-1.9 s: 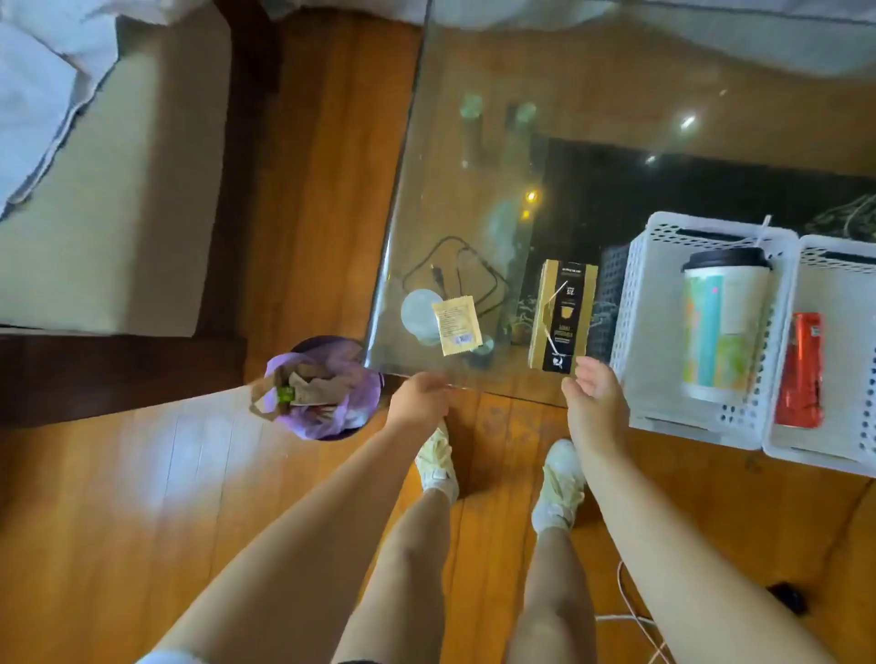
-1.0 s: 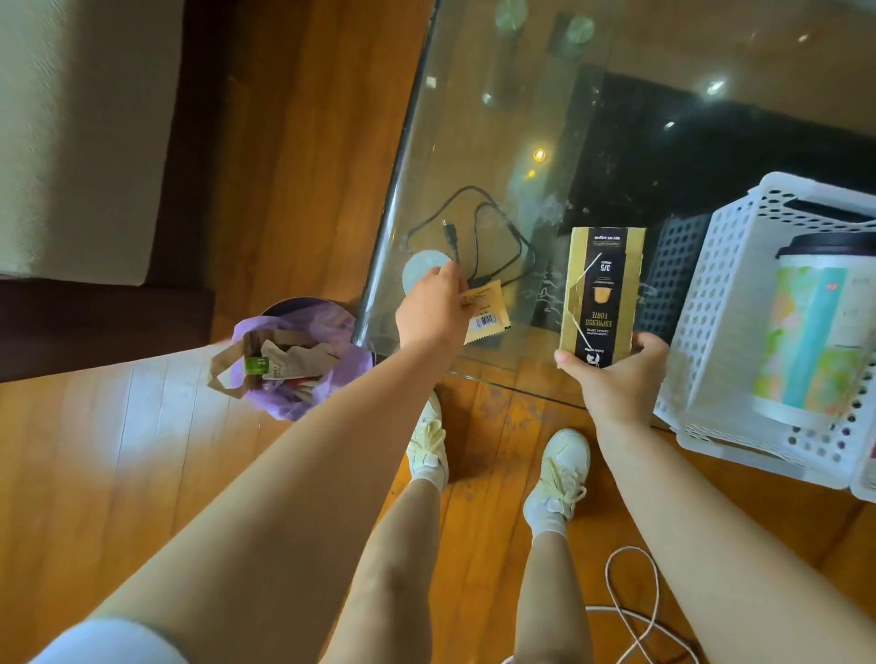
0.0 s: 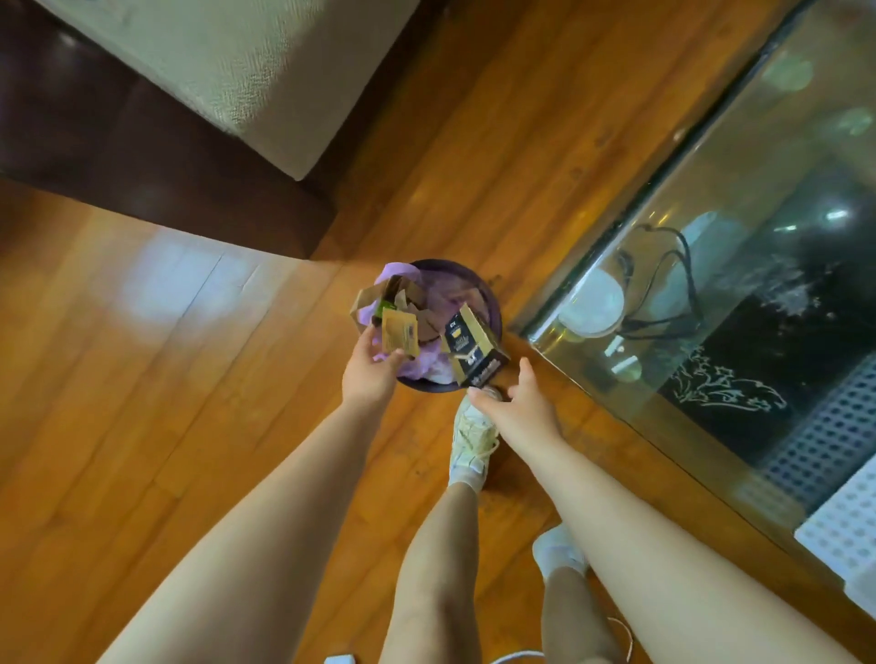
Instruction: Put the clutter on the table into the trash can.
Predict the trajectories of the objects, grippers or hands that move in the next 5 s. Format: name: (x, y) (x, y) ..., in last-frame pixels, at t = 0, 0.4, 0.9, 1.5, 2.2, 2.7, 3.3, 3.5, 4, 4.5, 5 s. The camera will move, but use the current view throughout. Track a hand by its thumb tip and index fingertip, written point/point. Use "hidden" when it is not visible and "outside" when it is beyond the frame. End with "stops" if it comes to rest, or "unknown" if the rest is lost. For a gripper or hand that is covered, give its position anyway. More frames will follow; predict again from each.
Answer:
paper cup with black lid: outside outside outside outside outside outside (311, 383) (343, 347) (386, 332) (410, 320) (410, 320)
red soda can: outside outside outside outside outside outside (494, 401) (440, 339) (426, 303) (437, 318) (412, 368)
left hand: (397, 350)/(376, 325) (412, 377)/(413, 359) (774, 472)/(786, 457) outside outside outside (358, 423)/(289, 352) (385, 378)/(319, 326) (423, 347)/(367, 320) (412, 401)/(368, 361) (292, 608)/(306, 570)
right hand: (469, 386)/(522, 351) (533, 420)/(536, 391) outside outside outside outside (485, 400)/(522, 379) (447, 351)/(477, 315) (439, 313)/(448, 280) (465, 331)/(454, 292) (514, 537)/(506, 505)

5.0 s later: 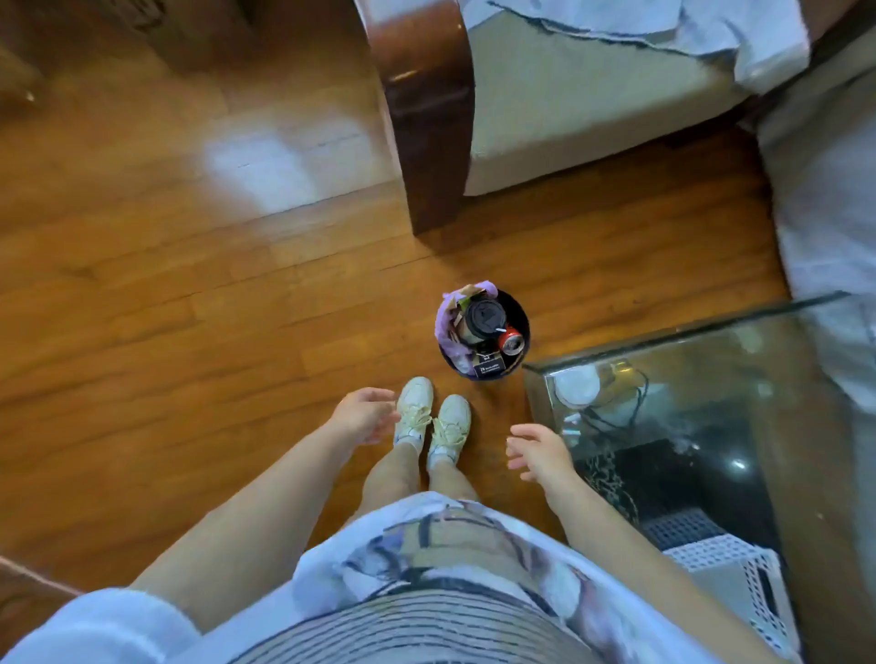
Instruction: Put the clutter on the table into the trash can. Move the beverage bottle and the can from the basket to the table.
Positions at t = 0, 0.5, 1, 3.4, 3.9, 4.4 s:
left hand: (391, 407)/(395, 398) (200, 563)/(208, 540) (2, 663)/(52, 640) outside outside outside
right hand: (509, 444)/(508, 432) (403, 419)/(396, 419) (99, 370)/(94, 368) outside outside outside

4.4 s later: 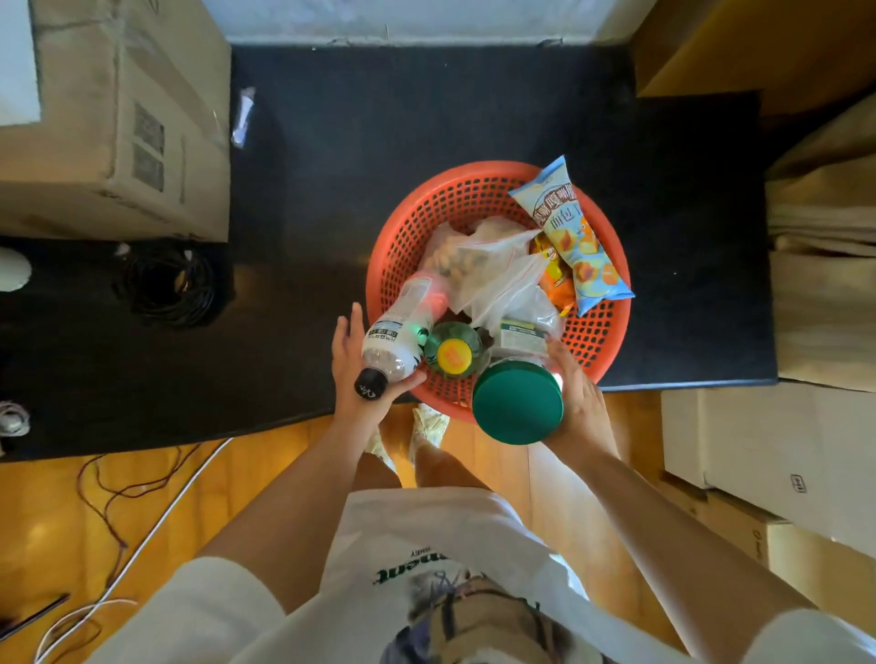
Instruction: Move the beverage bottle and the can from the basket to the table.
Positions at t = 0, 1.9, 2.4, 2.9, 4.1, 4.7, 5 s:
white and pink bottle with black cap: (401, 333) outside outside outside outside outside outside
clear jar with green lid: (519, 379) outside outside outside outside outside outside
left hand: (431, 372)/(358, 310) outside unknown
right hand: (516, 416)/(554, 338) outside unknown

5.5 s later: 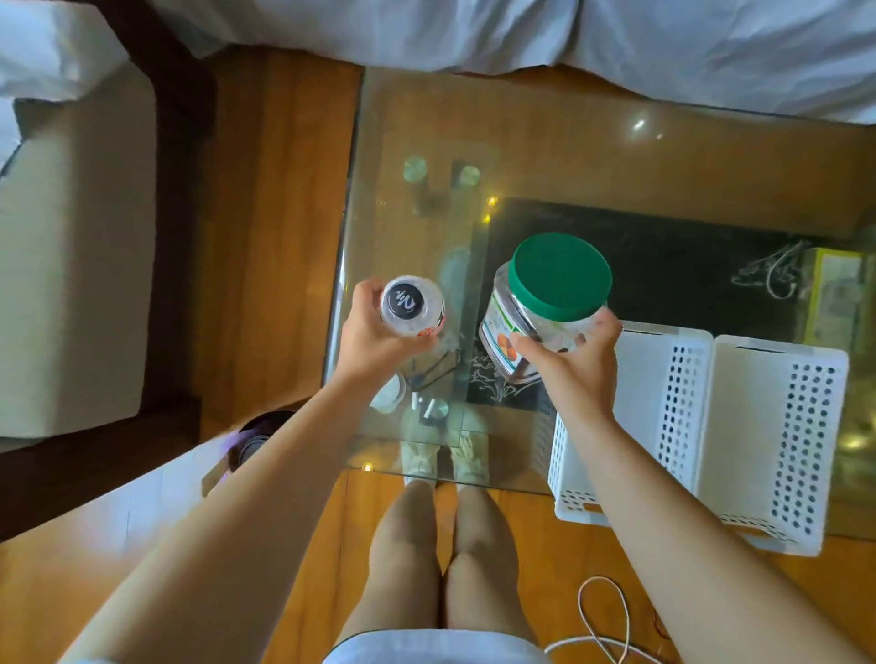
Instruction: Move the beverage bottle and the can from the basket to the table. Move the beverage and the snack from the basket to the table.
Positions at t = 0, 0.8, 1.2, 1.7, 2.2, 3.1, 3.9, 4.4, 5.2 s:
white and pink bottle with black cap: (411, 307) (409, 328) stops
clear jar with green lid: (545, 304) (522, 343) stops
left hand: (441, 338)/(397, 286) (426, 392)/(385, 330) (364, 484)/(361, 461) outside outside outside outside outside outside
right hand: (513, 334)/(585, 302) (496, 387)/(543, 351) (536, 460)/(535, 445) (292, 641)/(289, 660) outside outside outside outside outside

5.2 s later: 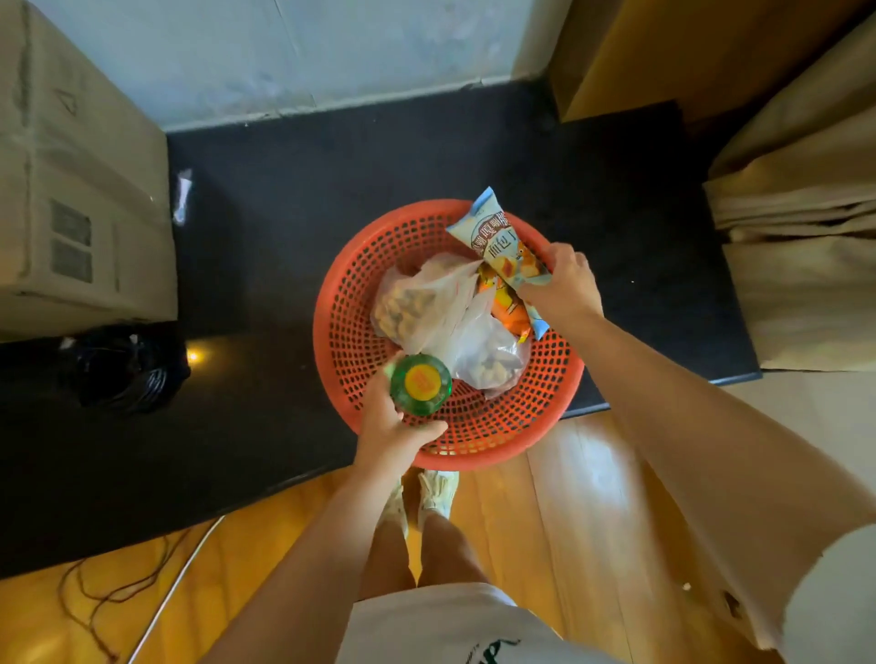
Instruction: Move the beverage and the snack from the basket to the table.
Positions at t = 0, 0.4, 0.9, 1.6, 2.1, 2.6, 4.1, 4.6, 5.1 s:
green bottle with yellow cap: (420, 385) (421, 384) (379, 403) outside outside hidden hidden hidden outside
light blue snack bag: (502, 255) (513, 268) (551, 372) outside outside outside hidden hidden outside
left hand: (447, 428)/(413, 358) (446, 416)/(420, 361) (413, 447)/(388, 381) outside outside unknown
right hand: (514, 278)/(542, 248) (510, 296)/(535, 260) (529, 404)/(547, 367) outside outside outside unknown

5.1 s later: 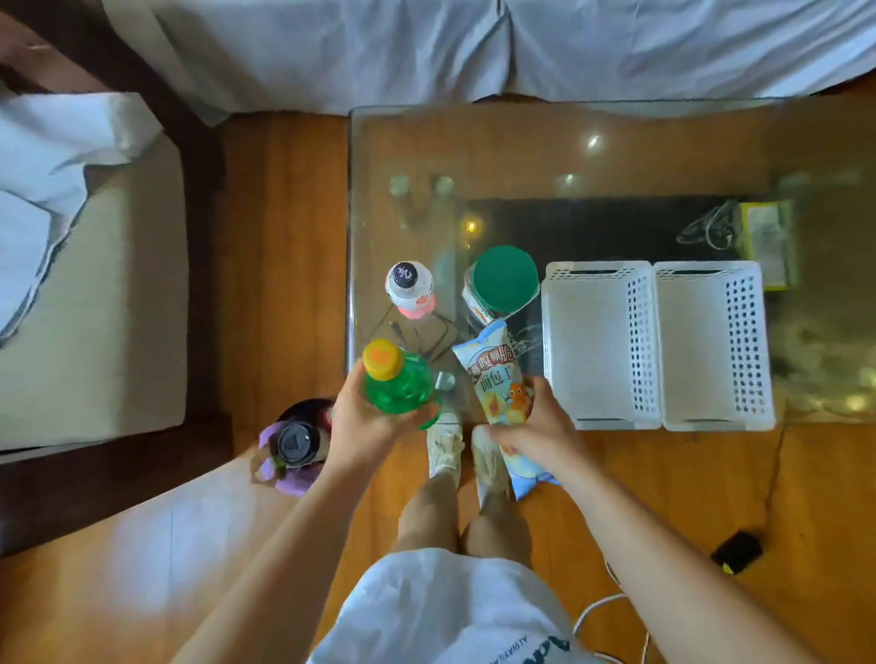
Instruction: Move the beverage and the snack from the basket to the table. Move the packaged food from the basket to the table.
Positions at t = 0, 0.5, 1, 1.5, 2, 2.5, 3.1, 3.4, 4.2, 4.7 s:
light blue snack bag: (502, 397) (471, 362) (458, 349) (469, 361) (457, 412) hidden hidden hidden hidden hidden
left hand: (438, 411)/(405, 363) (426, 396)/(397, 351) (425, 408)/(399, 358) (408, 420)/(364, 402) outside/(330, 660) outside outside outside outside outside
right hand: (481, 427)/(510, 387) (474, 387)/(484, 363) (482, 372)/(480, 334) (505, 407)/(503, 368) (465, 510)/(450, 503) outside outside outside outside outside

